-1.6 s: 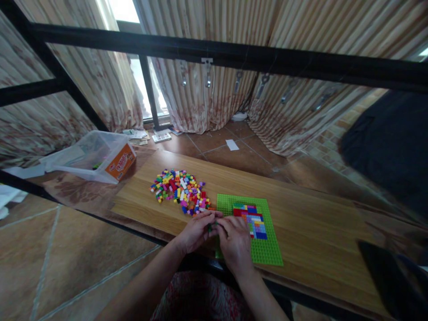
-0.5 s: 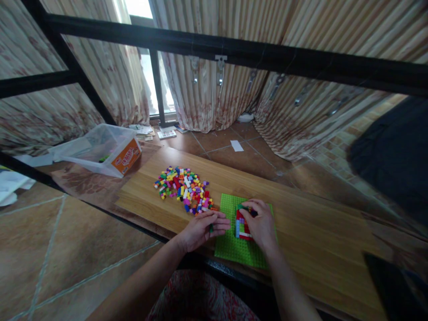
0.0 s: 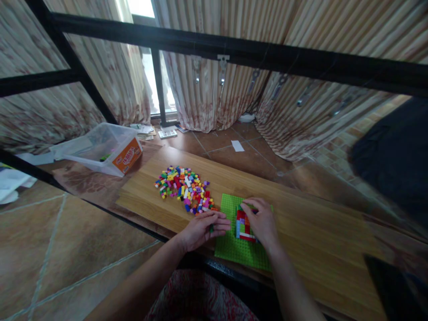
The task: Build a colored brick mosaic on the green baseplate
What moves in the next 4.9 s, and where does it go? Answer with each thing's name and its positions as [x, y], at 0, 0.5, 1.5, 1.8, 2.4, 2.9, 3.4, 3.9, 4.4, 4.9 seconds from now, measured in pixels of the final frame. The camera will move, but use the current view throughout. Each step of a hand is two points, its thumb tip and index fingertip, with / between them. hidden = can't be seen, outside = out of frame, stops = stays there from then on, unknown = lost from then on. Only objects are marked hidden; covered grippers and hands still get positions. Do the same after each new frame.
small green brick: hidden hidden [213, 218] [227, 216] [237, 218] [222, 223] [246, 211] [246, 208] [244, 207] hidden
left hand: [220, 215]/[225, 218] [221, 217]/[225, 218] [212, 206]/[225, 219] [214, 208]/[225, 218] [223, 216]/[227, 221] [226, 222]/[224, 230] [225, 221]/[227, 227] [225, 222]/[227, 227] [225, 222]/[226, 227] [215, 212]/[222, 217]
right hand: [242, 204]/[242, 203] [240, 203]/[238, 207] [216, 221]/[212, 218] [229, 220]/[225, 219] [239, 221]/[236, 223] [225, 225]/[221, 226] [250, 212]/[246, 213] [247, 208]/[248, 206] [245, 208]/[243, 207] [256, 207]/[252, 205]

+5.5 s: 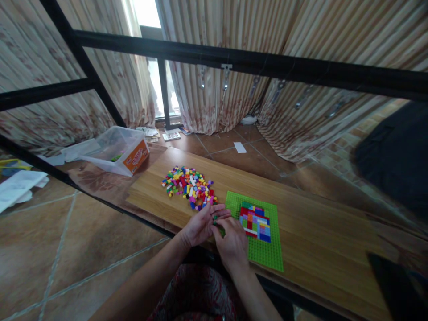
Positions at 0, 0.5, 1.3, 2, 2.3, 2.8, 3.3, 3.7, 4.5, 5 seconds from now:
small green brick: [215, 221] [235, 220] [250, 206] [250, 206] [252, 205] [249, 205] [248, 206] [248, 206] hidden hidden
right hand: [215, 226]/[215, 225] [236, 222]/[233, 221] [253, 206]/[251, 208] [250, 206]/[251, 206] [253, 204]/[252, 206] [251, 204]/[250, 205] [249, 205]/[248, 207] [249, 205]/[247, 207] [217, 220]/[213, 218] [232, 219]/[227, 221]

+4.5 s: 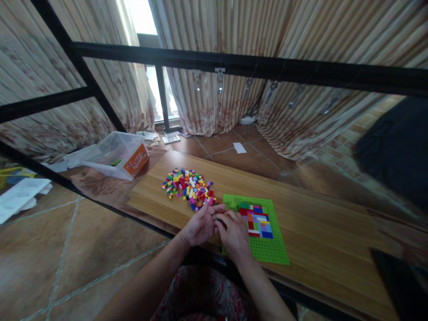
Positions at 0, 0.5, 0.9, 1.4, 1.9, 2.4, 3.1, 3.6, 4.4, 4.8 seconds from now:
left hand: [208, 201]/[224, 207] [210, 203]/[226, 207] [212, 204]/[226, 208] [213, 204]/[226, 208] [212, 203]/[226, 208] [215, 206]/[227, 210] [246, 214]/[244, 202] [211, 220]/[210, 204] [204, 212]/[204, 200] [204, 212]/[204, 201]
right hand: [217, 221]/[214, 219] [232, 219]/[227, 221] [247, 211]/[242, 212] [244, 207]/[242, 209] [242, 205]/[244, 206] [246, 205]/[247, 205] [261, 229]/[260, 221] [218, 210]/[215, 208] [217, 206]/[212, 206] [215, 203]/[213, 205]

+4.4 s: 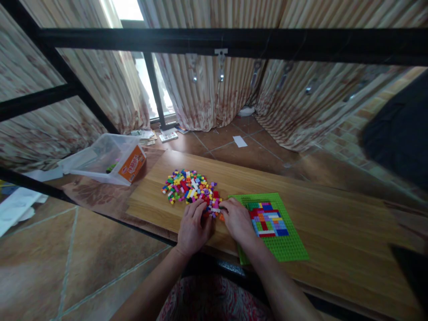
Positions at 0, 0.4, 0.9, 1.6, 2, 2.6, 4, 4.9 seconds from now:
left hand: [209, 217]/[209, 204] [210, 216]/[209, 205] [210, 216]/[209, 206] [210, 216]/[209, 206] [210, 216]/[210, 206] [210, 216]/[209, 206] [183, 208]/[184, 200] [178, 197]/[178, 197]
right hand: [223, 209]/[217, 209] [221, 205]/[219, 208] [256, 216]/[250, 213] [255, 207]/[252, 207] [259, 208]/[257, 207] [256, 204]/[256, 210] [269, 233]/[268, 226] [269, 235]/[269, 226]

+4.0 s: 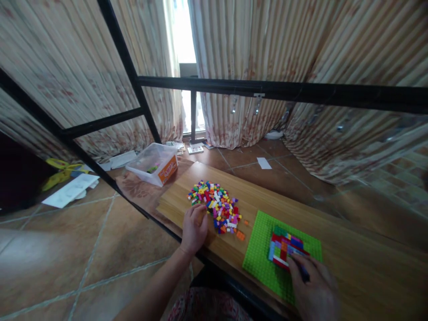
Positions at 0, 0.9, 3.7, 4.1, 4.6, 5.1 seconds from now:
left hand: [205, 215]/[207, 208] [201, 204]/[201, 204] [251, 252]/[250, 243] [251, 251]/[250, 242] [251, 252]/[250, 243] [253, 257]/[253, 249]

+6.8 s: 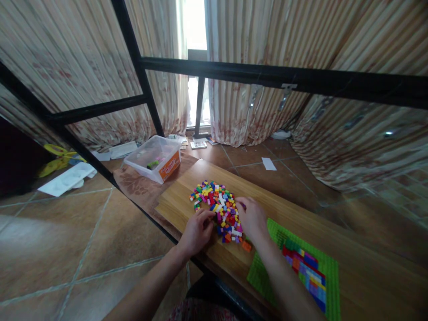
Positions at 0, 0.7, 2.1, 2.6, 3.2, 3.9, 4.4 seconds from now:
small dark green brick: hidden [226, 216] [235, 247] [307, 271] [293, 245] stops
left hand: [212, 223]/[218, 219] [226, 219]/[226, 215] [237, 246]/[235, 247] [270, 262]/[271, 267] [269, 262]/[270, 266] stops
right hand: [239, 204]/[234, 203] [230, 218]/[225, 218] [238, 247]/[235, 247] [310, 275]/[301, 268] [299, 248]/[294, 247] [295, 245]/[296, 248] [293, 245]/[294, 250]

